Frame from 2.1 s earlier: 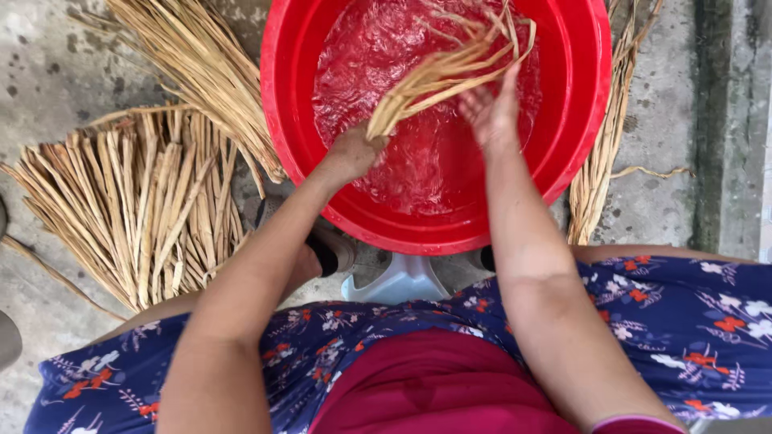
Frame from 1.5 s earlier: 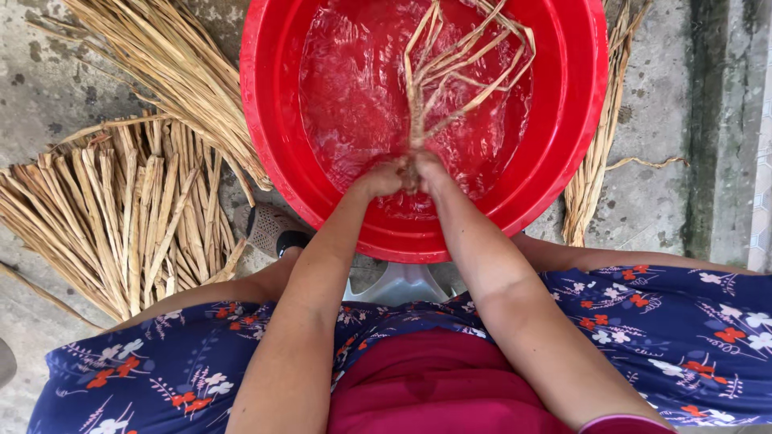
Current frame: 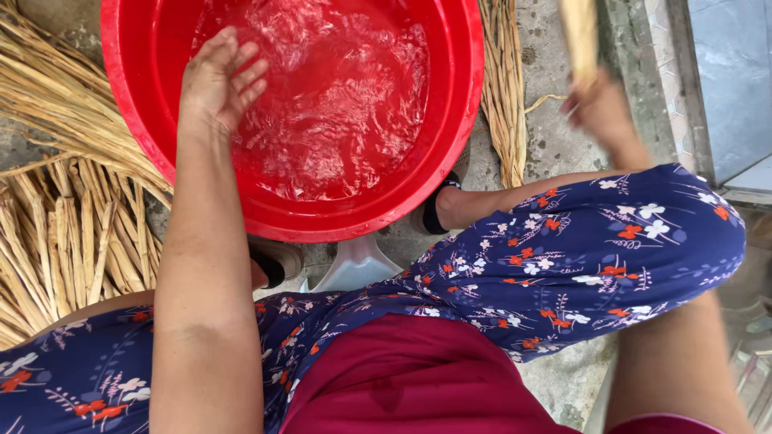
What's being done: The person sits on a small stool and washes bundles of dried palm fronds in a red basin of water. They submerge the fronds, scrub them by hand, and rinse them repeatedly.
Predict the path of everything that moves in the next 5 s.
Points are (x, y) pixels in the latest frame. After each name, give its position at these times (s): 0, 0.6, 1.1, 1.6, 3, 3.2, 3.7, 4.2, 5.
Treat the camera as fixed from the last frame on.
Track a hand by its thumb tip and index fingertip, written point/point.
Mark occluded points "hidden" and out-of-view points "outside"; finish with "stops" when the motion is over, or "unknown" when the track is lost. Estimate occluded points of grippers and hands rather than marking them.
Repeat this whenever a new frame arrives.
small bundle of dried palm fronds: hidden hidden hidden hidden (123, 59) (251, 32) (268, 58) (282, 64) (278, 66)
right hand: (575, 81)/(573, 82) (563, 149)/(562, 145) (493, 8)/outside (438, 88)/(416, 57) (432, 89)/(421, 58) (380, 70)/(372, 43) (305, 120)/(303, 117) (312, 124)/(304, 130) (313, 117)/(318, 99)

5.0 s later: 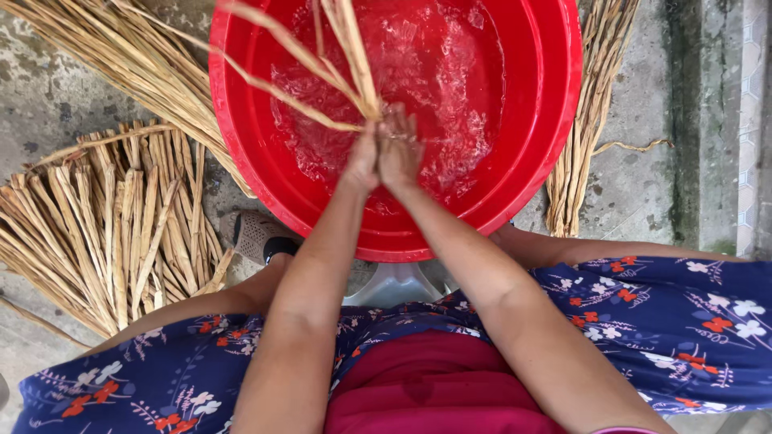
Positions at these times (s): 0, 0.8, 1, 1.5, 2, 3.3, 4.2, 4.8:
small bundle of dried palm fronds: (352, 70) (398, 86) (339, 95) (332, 89) (379, 94) (394, 116) (377, 136) (386, 115)
left hand: (366, 106)/(388, 114) (393, 131)/(409, 136) (364, 100)/(389, 97) (354, 99)/(371, 88) (389, 129)/(388, 134) (393, 119)/(409, 118) (370, 88)/(389, 88) (371, 9)/(389, 7)
right hand: (377, 126)/(383, 108) (402, 120)/(403, 119) (340, 125)/(351, 106) (338, 120)/(345, 100) (404, 91)/(412, 92) (393, 97)/(399, 88) (365, 84)/(382, 58) (446, 18)/(422, 7)

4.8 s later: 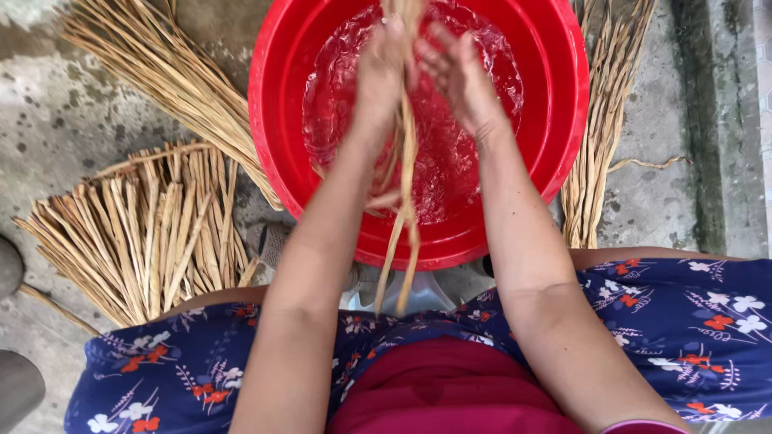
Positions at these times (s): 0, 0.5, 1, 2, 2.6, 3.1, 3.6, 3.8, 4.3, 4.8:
small bundle of dried palm fronds: (404, 133) (380, 102) (383, 109) (401, 113) (402, 123) (396, 119) stops
left hand: (391, 39)/(407, 37) (374, 131)/(374, 136) (377, 118)/(399, 133) (423, 168)/(397, 147) (423, 181)/(419, 177) (397, 152)/(385, 135) (418, 193)/(411, 196) (408, 166)/(396, 165) (398, 155)/(394, 161) (415, 188)/(412, 185)
right hand: (459, 45)/(437, 36) (362, 133)/(375, 122) (378, 134)/(372, 133) (426, 135)/(435, 136) (436, 167)/(425, 160) (418, 175)/(417, 163) (433, 199)/(433, 185) (418, 189)/(424, 179) (415, 177)/(413, 176) (407, 179)/(422, 167)

